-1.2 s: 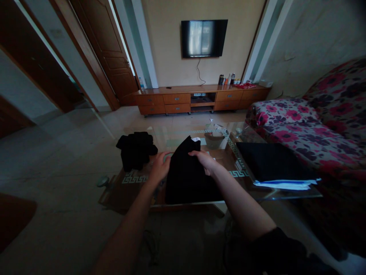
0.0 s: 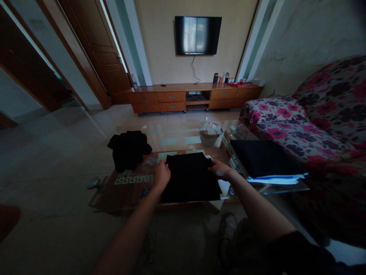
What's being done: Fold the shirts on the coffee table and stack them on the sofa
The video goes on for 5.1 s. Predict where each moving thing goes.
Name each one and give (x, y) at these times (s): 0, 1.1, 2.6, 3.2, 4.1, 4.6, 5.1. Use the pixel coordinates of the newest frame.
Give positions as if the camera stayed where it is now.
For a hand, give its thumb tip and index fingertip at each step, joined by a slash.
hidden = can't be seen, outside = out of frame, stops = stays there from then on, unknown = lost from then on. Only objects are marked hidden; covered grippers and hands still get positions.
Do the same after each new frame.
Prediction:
black shirt with white tag: (190, 177) (190, 180) (189, 153) (186, 168) (187, 169) stops
left hand: (166, 165)/(168, 163) (176, 166)/(171, 159) (169, 169)/(176, 159) (176, 178)/(181, 174) (179, 174)/(174, 162) (174, 174)/(169, 165) (171, 177)/(170, 171)
right hand: (206, 172)/(205, 168) (201, 164)/(206, 162) (207, 161)/(204, 157) (195, 165)/(196, 167) (196, 169)/(199, 158) (205, 167)/(209, 164) (202, 165)/(201, 167)

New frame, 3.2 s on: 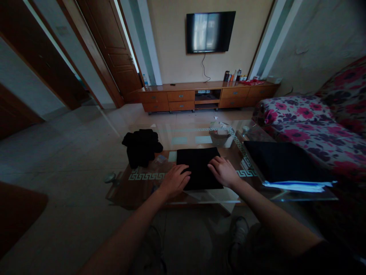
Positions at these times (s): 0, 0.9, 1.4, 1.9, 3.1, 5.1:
black shirt with white tag: (198, 168) (198, 169) (200, 169) (200, 172) (217, 158) hidden
left hand: (188, 177)/(193, 173) (190, 173)/(186, 161) (185, 173)/(180, 164) (182, 176)/(181, 169) (185, 200)/(184, 204) (187, 194)/(184, 197)
right hand: (208, 165)/(208, 168) (208, 169)/(210, 158) (217, 168)/(220, 165) (214, 166)/(213, 168) (231, 137)/(233, 135) unknown

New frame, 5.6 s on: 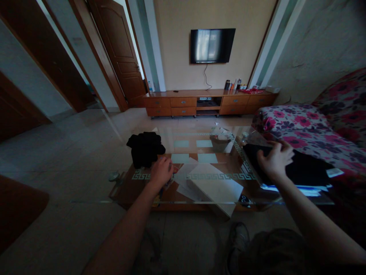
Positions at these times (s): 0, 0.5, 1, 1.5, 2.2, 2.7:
black T-shirt with printed logo: (146, 148) (146, 147) (176, 158) (188, 169) (201, 182) (212, 160)
left hand: (171, 166)/(171, 165) (149, 168)/(149, 163) (195, 168)/(195, 162) (177, 166)/(175, 157) (190, 173)/(196, 167) (178, 161)/(180, 162)
right hand: (260, 152)/(269, 144) (219, 167)/(219, 160) (213, 176)/(210, 162) (211, 167)/(211, 161) (204, 189)/(203, 168) (223, 158)/(217, 155)

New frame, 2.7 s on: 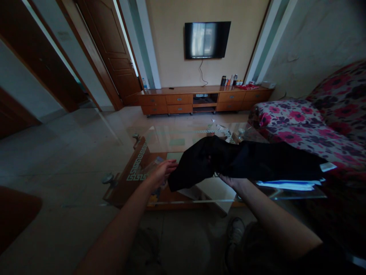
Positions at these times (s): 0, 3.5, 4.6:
black T-shirt with printed logo: (207, 159) (190, 208) (195, 221)
left hand: (173, 162)/(176, 162) (175, 172)/(171, 175) (159, 188)/(158, 190)

